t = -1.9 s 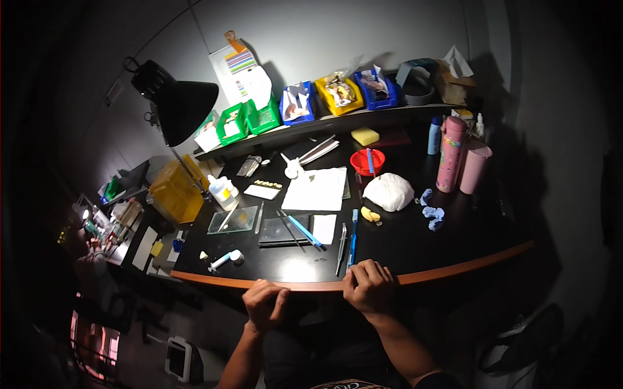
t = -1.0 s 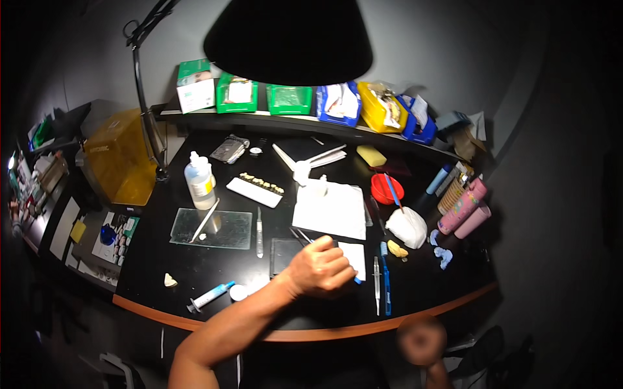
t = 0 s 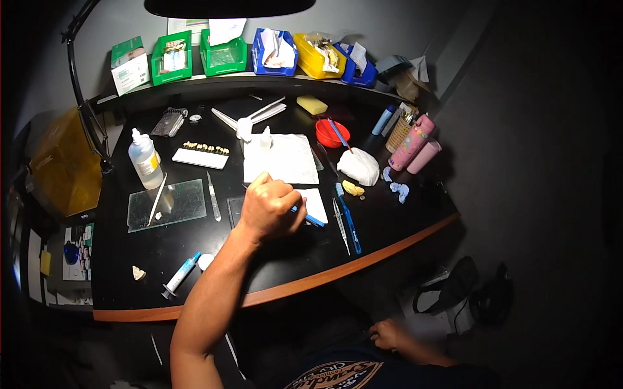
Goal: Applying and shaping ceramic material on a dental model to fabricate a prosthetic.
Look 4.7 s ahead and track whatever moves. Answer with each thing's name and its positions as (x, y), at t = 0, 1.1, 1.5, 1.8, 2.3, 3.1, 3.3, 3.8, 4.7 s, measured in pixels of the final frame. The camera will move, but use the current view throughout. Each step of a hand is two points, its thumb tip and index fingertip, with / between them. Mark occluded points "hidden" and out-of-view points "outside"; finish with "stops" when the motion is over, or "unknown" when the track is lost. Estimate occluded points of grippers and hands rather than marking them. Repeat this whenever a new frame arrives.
yellow plaster dental model: (352, 189) (340, 174) (315, 192) (303, 186) (307, 189) (316, 201) (315, 202) (316, 202) (310, 205)
small ceramic tooth crown: (361, 198) hidden hidden hidden hidden (322, 201) (321, 201) hidden hidden
left hand: (299, 196)/(290, 204) (304, 205)/(299, 198) (308, 201)/(306, 185) (302, 196)/(298, 177) (305, 197)/(297, 183) (315, 211)/(309, 200) (315, 210)/(308, 200) (314, 208)/(306, 198) (318, 211)/(314, 200)
right hand: (374, 335)/(369, 330) (344, 182)/(347, 175) (330, 194)/(329, 180) (362, 195)/(363, 190) (343, 182)/(342, 179) (323, 206)/(325, 198) (325, 204)/(327, 199) (328, 209)/(328, 202) (325, 212)/(324, 197)

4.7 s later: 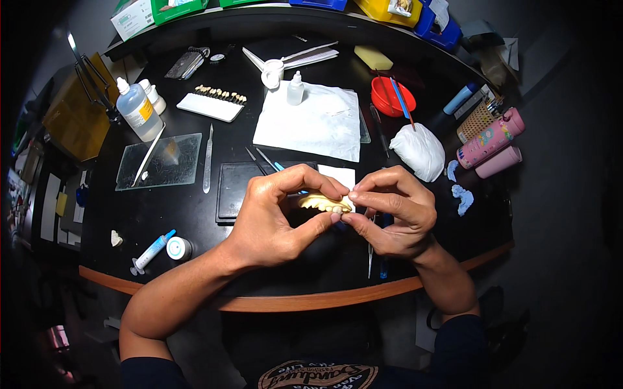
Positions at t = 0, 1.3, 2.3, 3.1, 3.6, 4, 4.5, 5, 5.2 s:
yellow plaster dental model: (324, 203) (333, 204) (333, 200) (327, 195) (336, 201) (337, 209) (331, 196) (334, 191) (335, 192)
left hand: (337, 214)/(336, 194) (341, 219)/(343, 194) (341, 213)/(343, 190) (331, 213)/(334, 187) (329, 198)/(330, 175) (334, 219)/(341, 178) (332, 206)/(321, 182) (329, 204)/(323, 176) (328, 202)/(324, 177)
right hand: (350, 213)/(352, 195) (345, 212)/(349, 186) (351, 205)/(350, 183) (347, 205)/(346, 181) (349, 197)/(346, 179) (350, 197)/(350, 180) (348, 209)/(344, 188) (348, 199)/(345, 174) (349, 201)/(344, 176)

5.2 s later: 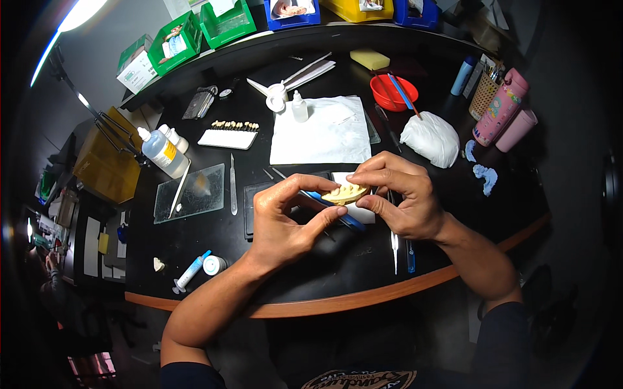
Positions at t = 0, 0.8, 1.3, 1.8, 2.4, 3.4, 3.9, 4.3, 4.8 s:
left hand: (341, 206)/(332, 183) (330, 205)/(333, 196) (328, 204)/(333, 198) (338, 210)/(335, 189) (340, 213)/(337, 197) (340, 214)/(337, 198) (339, 211)/(341, 195) (339, 204)/(337, 183) (339, 208)/(339, 192)
right hand: (361, 201)/(350, 178) (360, 201)/(348, 190) (363, 201)/(352, 192) (359, 202)/(353, 182) (360, 203)/(353, 185) (360, 202)/(352, 186) (357, 205)/(355, 189) (357, 205)/(355, 191) (361, 208)/(355, 203)

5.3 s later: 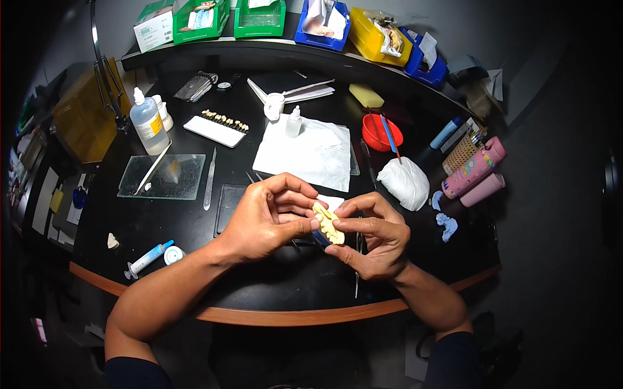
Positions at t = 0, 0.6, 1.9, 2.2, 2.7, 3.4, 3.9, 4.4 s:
left hand: (316, 220)/(316, 195) (319, 224)/(321, 208) (321, 226)/(320, 223) (320, 218)/(320, 218) (323, 216)/(319, 213) (324, 211)/(330, 200) (322, 212)/(330, 202) (325, 226)/(327, 196)
right hand: (330, 247)/(335, 222) (329, 252)/(331, 233) (323, 260)/(328, 239) (328, 259)/(330, 223) (326, 256)/(333, 205) (326, 252)/(334, 205) (328, 244)/(329, 209) (343, 237)/(335, 205)

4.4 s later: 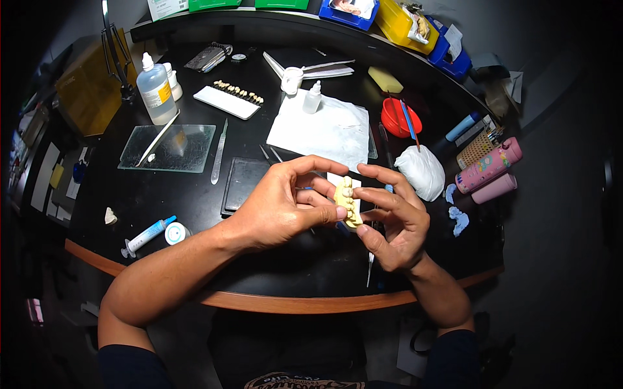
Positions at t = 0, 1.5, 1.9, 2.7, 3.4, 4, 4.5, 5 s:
left hand: (344, 209)/(347, 177) (346, 215)/(338, 191) (346, 217)/(338, 196) (331, 194)/(335, 191) (324, 203)/(334, 200) (330, 202)/(333, 199) (328, 201)/(334, 199) (333, 204)/(333, 201)
right hand: (361, 222)/(357, 187) (353, 209)/(351, 186) (353, 210)/(351, 187) (352, 209)/(349, 193) (353, 211)/(353, 193) stops

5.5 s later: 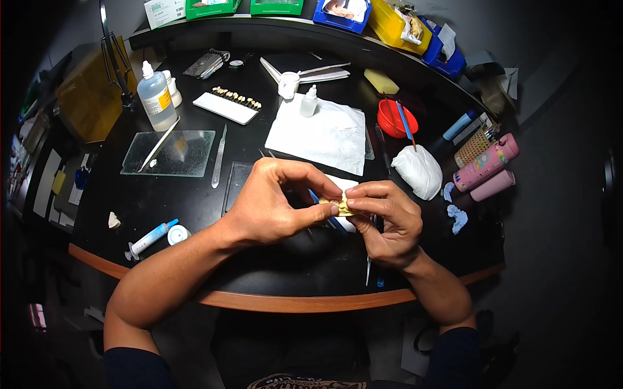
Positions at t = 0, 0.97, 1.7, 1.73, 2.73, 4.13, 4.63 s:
yellow plaster dental model: (341, 207) (346, 205) (345, 208) (345, 209) (343, 220) (344, 217) (342, 210)
left hand: (335, 208)/(336, 194) (335, 209)/(335, 174) (335, 202)/(334, 194) (336, 203)/(335, 194) (335, 207)/(335, 204) (336, 206)/(337, 202) (341, 204)/(340, 186)
right hand: (350, 211)/(349, 198) (348, 221)/(354, 188) (335, 239)/(353, 197) (336, 239)/(353, 192) (329, 248)/(343, 192) (332, 248)/(344, 189) (335, 236)/(347, 180)

